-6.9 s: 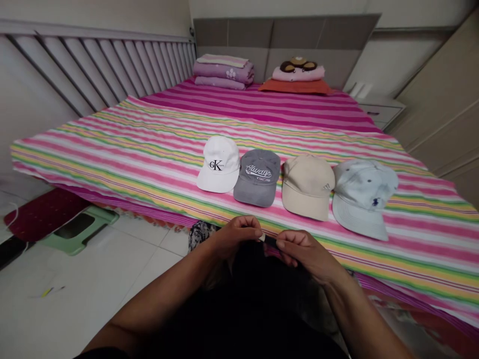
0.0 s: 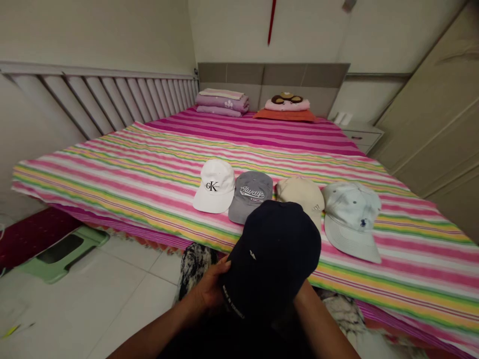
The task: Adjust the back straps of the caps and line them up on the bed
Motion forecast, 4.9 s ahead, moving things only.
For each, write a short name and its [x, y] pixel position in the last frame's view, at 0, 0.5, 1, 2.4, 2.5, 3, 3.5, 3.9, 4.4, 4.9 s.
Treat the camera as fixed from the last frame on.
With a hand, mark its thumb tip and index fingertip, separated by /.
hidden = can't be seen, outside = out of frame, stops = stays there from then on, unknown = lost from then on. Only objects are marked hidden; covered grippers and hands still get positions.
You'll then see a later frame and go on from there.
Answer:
navy cap: [271, 257] [215, 217] [177, 170] [180, 180] [180, 180] [180, 180] [186, 182] stops
gray cap with white lettering: [251, 191] [251, 191] [251, 191] [255, 198] stops
beige cap: [302, 194] [302, 194] [302, 194] [302, 194] [302, 194] [302, 194] [302, 194] [302, 194] [300, 202] [300, 205]
left hand: [232, 266]/[241, 253] [181, 235]/[187, 218] [162, 191]/[164, 182] [200, 205]/[196, 203] [203, 204]/[197, 201] [180, 203]/[178, 205] [181, 203]/[177, 204] [182, 206]/[179, 208] [182, 208]/[181, 209] [182, 208]/[183, 208]

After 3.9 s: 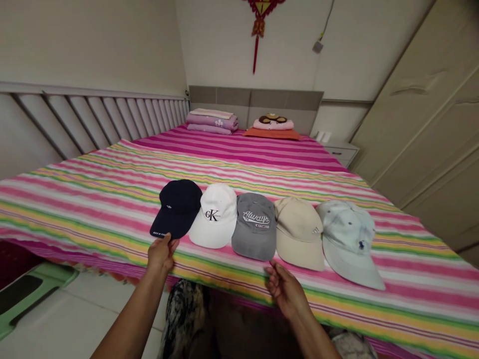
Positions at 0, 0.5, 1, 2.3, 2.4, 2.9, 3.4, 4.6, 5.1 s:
navy cap: [177, 207] [177, 207] [178, 208] [178, 208] [178, 208] [178, 208] [177, 207] [257, 326] [261, 334]
left hand: [171, 235]/[167, 239] [171, 237]/[169, 239] [171, 238]/[172, 238] [207, 274]/[199, 244] [207, 271]/[200, 240] [175, 239]/[171, 235] [169, 232]/[166, 229] [239, 293]/[244, 270] [257, 294]/[255, 285]
right hand: [274, 262]/[274, 261] [300, 259]/[299, 261] [299, 259]/[299, 264] [348, 311]/[343, 298] [345, 301]/[345, 283] [285, 286]/[286, 296] [261, 296]/[258, 304] [296, 299]/[268, 282] [268, 290]/[270, 297]

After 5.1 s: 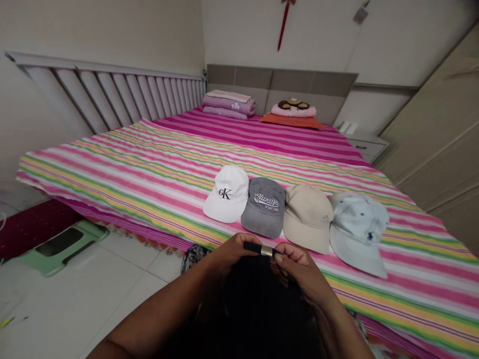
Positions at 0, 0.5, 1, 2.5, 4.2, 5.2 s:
navy cap: [262, 291] [224, 251] [192, 196] [192, 196] hidden hidden
white CK cap: [228, 193] [228, 193] [228, 193] [247, 216] [202, 193] [202, 193]
gray cap with white lettering: [264, 206] [264, 206] [264, 206] [264, 206] [264, 206] [270, 243]
left hand: [263, 257]/[261, 251] [213, 200]/[213, 201] [168, 159]/[168, 166] unknown
right hand: [273, 255]/[274, 262] [277, 236]/[270, 230] [243, 238]/[243, 237] [247, 253]/[247, 264] [274, 235]/[274, 240] [293, 284]/[284, 270]

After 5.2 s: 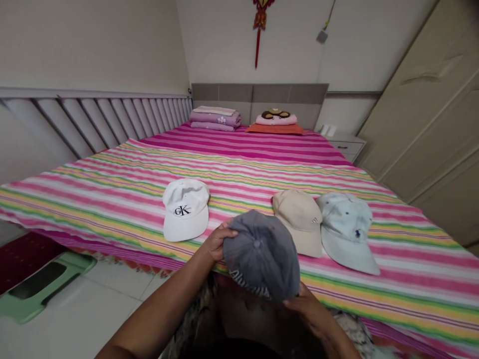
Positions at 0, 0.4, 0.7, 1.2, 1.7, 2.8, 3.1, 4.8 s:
gray cap with white lettering: [261, 254] [278, 298] [283, 324] [268, 320] [265, 320] [264, 322] [270, 322] [185, 213]
left hand: [238, 234]/[240, 226] [253, 264]/[263, 257] [268, 286]/[278, 276] [269, 275]/[274, 276] [268, 282]/[277, 277] [274, 281]/[273, 284] [274, 285]/[271, 286] [189, 200]/[179, 184]
right hand: [287, 296]/[278, 282] [300, 268]/[293, 258] [286, 273]/[280, 265] [282, 286]/[270, 272] [287, 284]/[279, 288] [281, 287]/[272, 281] [289, 273]/[291, 284] [303, 244]/[308, 248]

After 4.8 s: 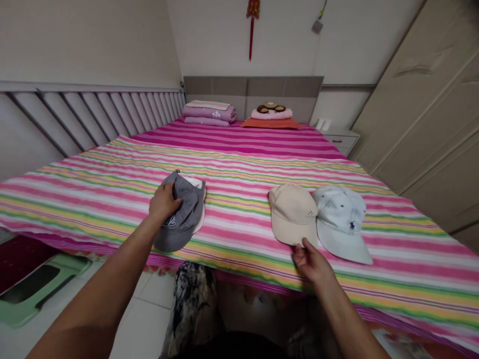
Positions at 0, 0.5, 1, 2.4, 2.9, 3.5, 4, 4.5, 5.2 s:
gray cap with white lettering: [180, 211] [164, 251] stops
beige cap: [293, 213] [265, 232] [273, 321] [183, 208] stops
light blue cap: [342, 221] [342, 221] [342, 221] [342, 221] [338, 212] [293, 280] [282, 340] [273, 338] [271, 339]
left hand: [183, 198]/[172, 182] [230, 204]/[242, 208] [277, 272]/[279, 265] [187, 170]/[183, 165] [208, 198]/[200, 179] [264, 250]/[272, 231] [267, 268]/[275, 263] [281, 274]/[281, 271] [279, 270]/[270, 273]
right hand: [298, 238]/[304, 242] [280, 276]/[279, 273] [284, 276]/[277, 272] [351, 259]/[352, 259] [339, 245]/[346, 245] [321, 263]/[312, 251] [298, 274]/[289, 265] [286, 279]/[277, 255] [287, 274]/[274, 243]

